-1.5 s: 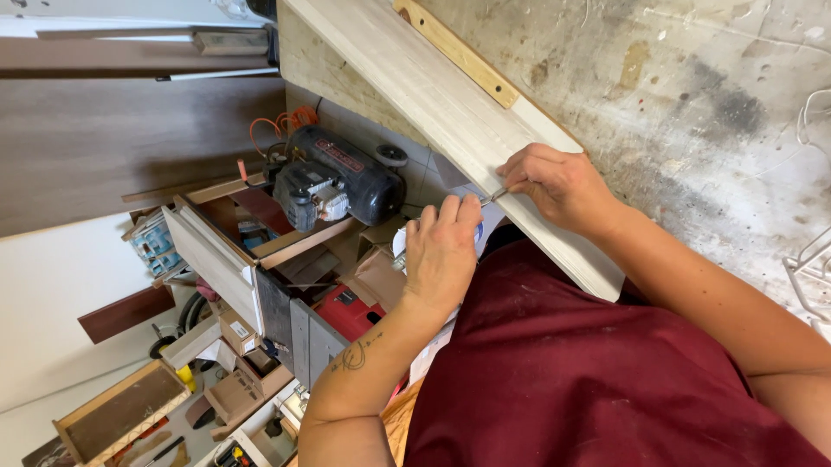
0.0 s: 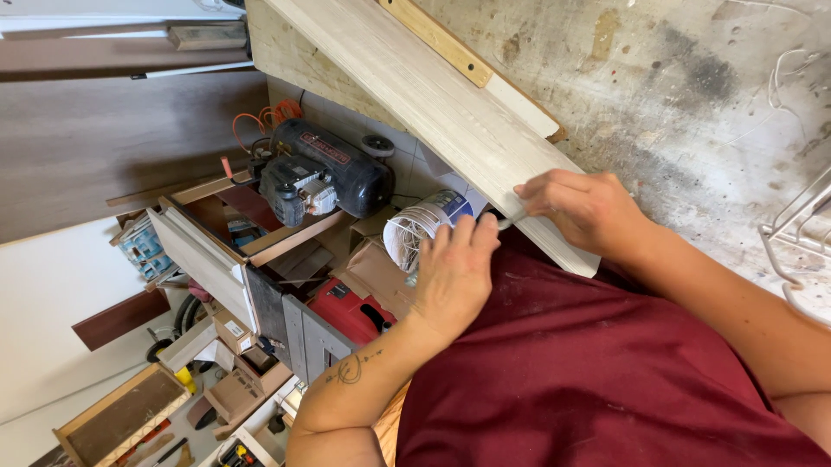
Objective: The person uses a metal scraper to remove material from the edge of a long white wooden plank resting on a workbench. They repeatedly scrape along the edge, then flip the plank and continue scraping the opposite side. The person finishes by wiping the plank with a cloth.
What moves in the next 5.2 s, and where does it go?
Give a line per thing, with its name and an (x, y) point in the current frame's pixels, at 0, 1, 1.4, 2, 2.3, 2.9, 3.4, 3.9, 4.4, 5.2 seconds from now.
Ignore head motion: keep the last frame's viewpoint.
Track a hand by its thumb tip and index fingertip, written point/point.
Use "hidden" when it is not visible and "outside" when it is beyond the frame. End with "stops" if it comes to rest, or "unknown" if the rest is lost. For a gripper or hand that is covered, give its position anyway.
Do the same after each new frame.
long white wooden plank: (413, 80) (416, 84) (420, 85) (424, 95) (426, 101) (431, 113) (431, 117) (436, 118) (421, 115) (365, 84)
metal scraper knife with black handle: (500, 226) (505, 233) (513, 240) (539, 270) (519, 250) (545, 275) (540, 273) (572, 301) (489, 275) (413, 233)
left hand: (497, 243)/(492, 221) (504, 251)/(497, 226) (502, 261)/(499, 237) (525, 288)/(526, 261) (513, 267)/(505, 241) (536, 295)/(532, 270) (532, 295)/(524, 276) (547, 311)/(552, 298) (491, 296)/(491, 272) (417, 246)/(417, 236)
right hand: (528, 208)/(536, 215) (539, 208)/(540, 222) (541, 214)/(544, 229) (568, 247)/(571, 258) (545, 223)/(553, 237) (577, 256)/(580, 267) (568, 254)/(571, 262) (608, 291)/(609, 298) (564, 304)/(546, 258) (455, 197)/(430, 152)

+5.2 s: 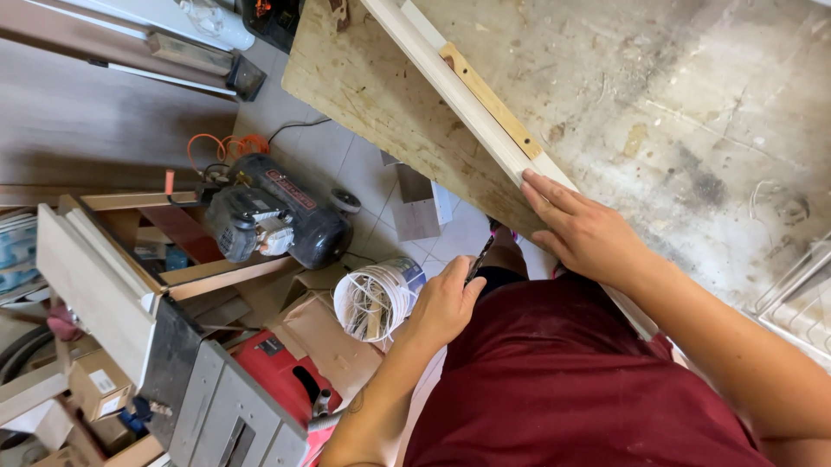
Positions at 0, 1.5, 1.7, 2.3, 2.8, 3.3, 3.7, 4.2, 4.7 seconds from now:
long white wooden plank: (478, 117) (472, 83) (468, 76) (466, 79) (465, 76) (467, 72) (472, 62) (480, 67) (483, 64)
metal scraper knife with black handle: (475, 266) (427, 66) (435, 74) (429, 75) (435, 80) (449, 98) (479, 131) (492, 146) (493, 143)
left hand: (483, 279)/(475, 271) (420, 81)/(410, 79) (426, 95)/(418, 90) (421, 94)/(413, 89) (427, 100)/(421, 91) (439, 120)/(436, 107) (462, 151)/(465, 140) (473, 173)/(476, 151) (473, 169)/(476, 153)
right hand: (534, 236)/(523, 189) (447, 51)/(448, 56) (451, 61)/(454, 69) (447, 59)/(448, 66) (454, 64)/(453, 72) (472, 73)/(472, 86) (504, 103)/(499, 123) (518, 118)/(513, 137) (520, 113)/(513, 134)

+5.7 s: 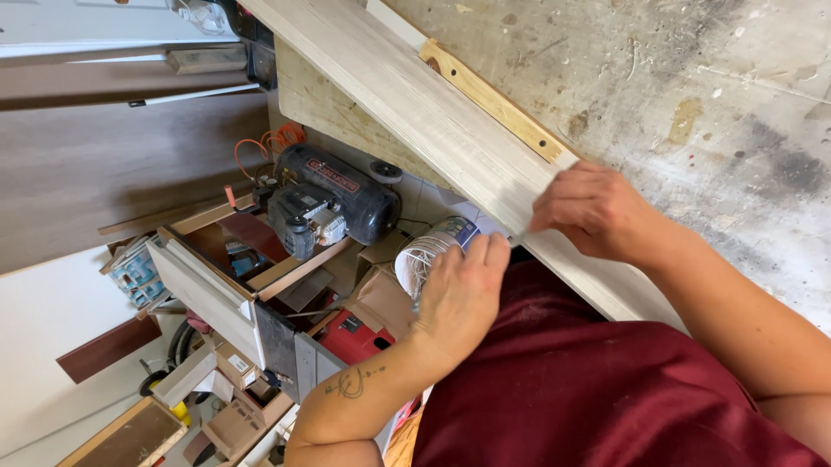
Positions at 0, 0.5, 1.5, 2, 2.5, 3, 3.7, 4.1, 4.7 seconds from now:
long white wooden plank: (461, 143) (460, 150) (460, 153) (462, 154) (462, 152) (458, 156) (464, 158) (461, 168) (392, 156)
metal scraper knife with black handle: (510, 241) (486, 224) (506, 251) (488, 229) (510, 250) (529, 266) (525, 276) (453, 310) (376, 265)
left hand: (496, 263)/(497, 240) (469, 244)/(468, 224) (502, 268)/(495, 246) (482, 245)/(473, 224) (510, 267)/(499, 242) (527, 283)/(517, 259) (526, 296)/(515, 271) (463, 323)/(456, 312) (375, 275)/(382, 268)
right hand: (530, 216)/(529, 233) (507, 198)/(503, 213) (531, 226)/(524, 239) (513, 202)/(508, 216) (544, 222)/(533, 238) (556, 242)/(549, 256) (561, 256)/(559, 256) (550, 280)/(514, 235) (402, 160)/(363, 112)

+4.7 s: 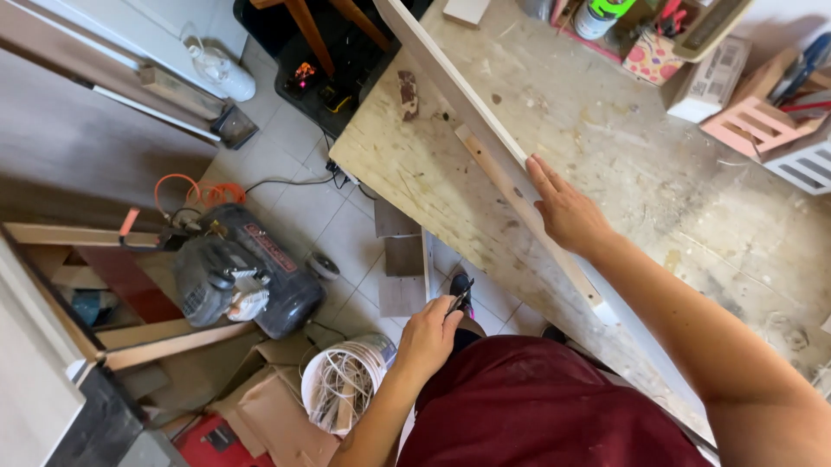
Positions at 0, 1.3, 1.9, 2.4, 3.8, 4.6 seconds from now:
long white wooden plank: (532, 201) (538, 197) (541, 190) (544, 173) (523, 136) (518, 135)
metal scraper knife with black handle: (457, 302) (461, 213) (496, 167) (451, 149) (476, 107) (477, 122)
left hand: (460, 310)/(457, 309) (469, 218)/(458, 217) (493, 173)/(493, 170) (457, 154)/(455, 140) (474, 115)/(471, 108) (472, 128)/(470, 121)
right hand: (539, 208)/(528, 160) (546, 195)/(533, 163) (545, 191)/(538, 166) (541, 181)/(531, 149) (499, 105)/(495, 93) (498, 110)/(496, 115)

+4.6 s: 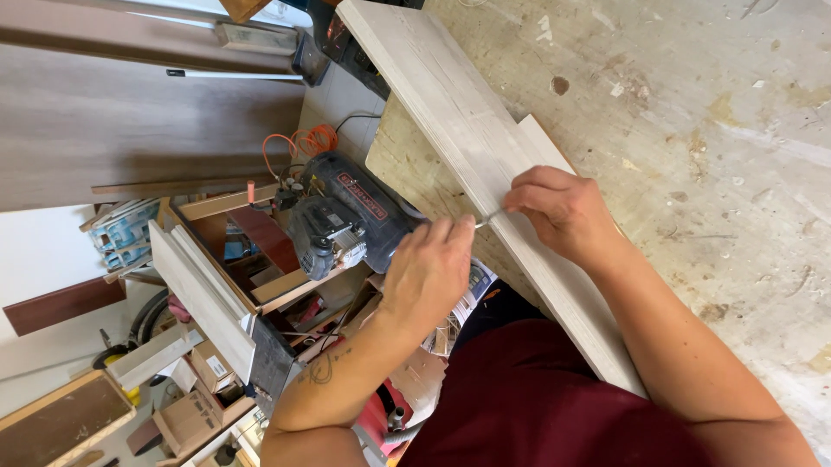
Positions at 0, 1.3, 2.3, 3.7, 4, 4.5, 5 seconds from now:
long white wooden plank: (535, 244) (539, 234) (585, 282) (591, 295) (598, 294) (598, 292) (596, 317)
metal scraper knife with black handle: (476, 226) (487, 221) (529, 272) (560, 309) (546, 290) (581, 346) (471, 349)
left hand: (467, 242)/(469, 222) (468, 243)/(478, 219) (512, 292)/(514, 267) (535, 326)/(538, 299) (528, 307)/(527, 275) (560, 357)/(563, 327) (475, 354)/(473, 325)
right hand: (509, 203)/(507, 209) (529, 198)/(516, 210) (578, 247)/(548, 264) (606, 285)/(577, 300) (592, 259)/(566, 272) (618, 324)/(600, 330) (552, 316)/(538, 266)

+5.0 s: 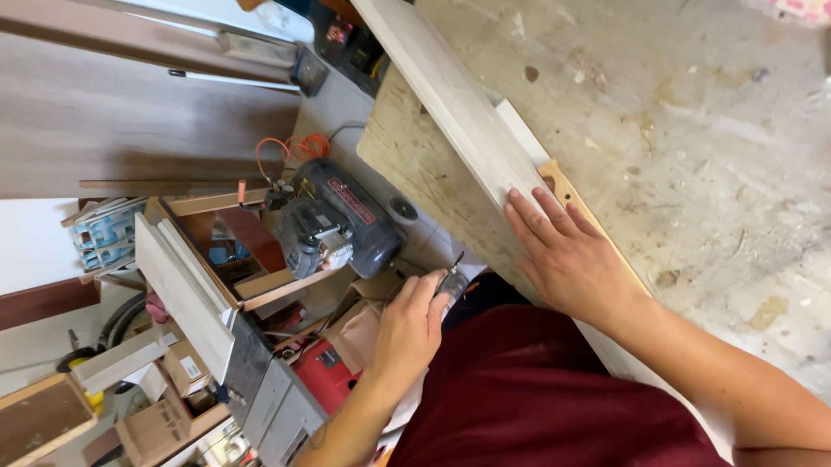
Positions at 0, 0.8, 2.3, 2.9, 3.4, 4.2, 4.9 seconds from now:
long white wooden plank: (556, 253) (489, 201) (499, 227) (431, 319) (412, 343) (510, 273) (541, 228)
metal scraper knife with black handle: (444, 279) (401, 191) hidden (425, 172) stops
worn brown sandpaper piece: hidden (378, 70) (407, 139) (392, 208) (371, 242) (421, 158) (396, 6)
left hand: (448, 293)/(448, 269) (383, 198)/(388, 185) (386, 123)/(372, 140) (358, 246)/(378, 191) (332, 267)/(351, 183) (390, 170)/(413, 157) (380, 41)/(385, 8)
right hand: (519, 261)/(506, 210) (427, 102)/(402, 55) (481, 211)/(483, 189) (397, 249)/(381, 250) (368, 290)/(361, 283) (457, 209)/(483, 166) (516, 224)/(489, 161)

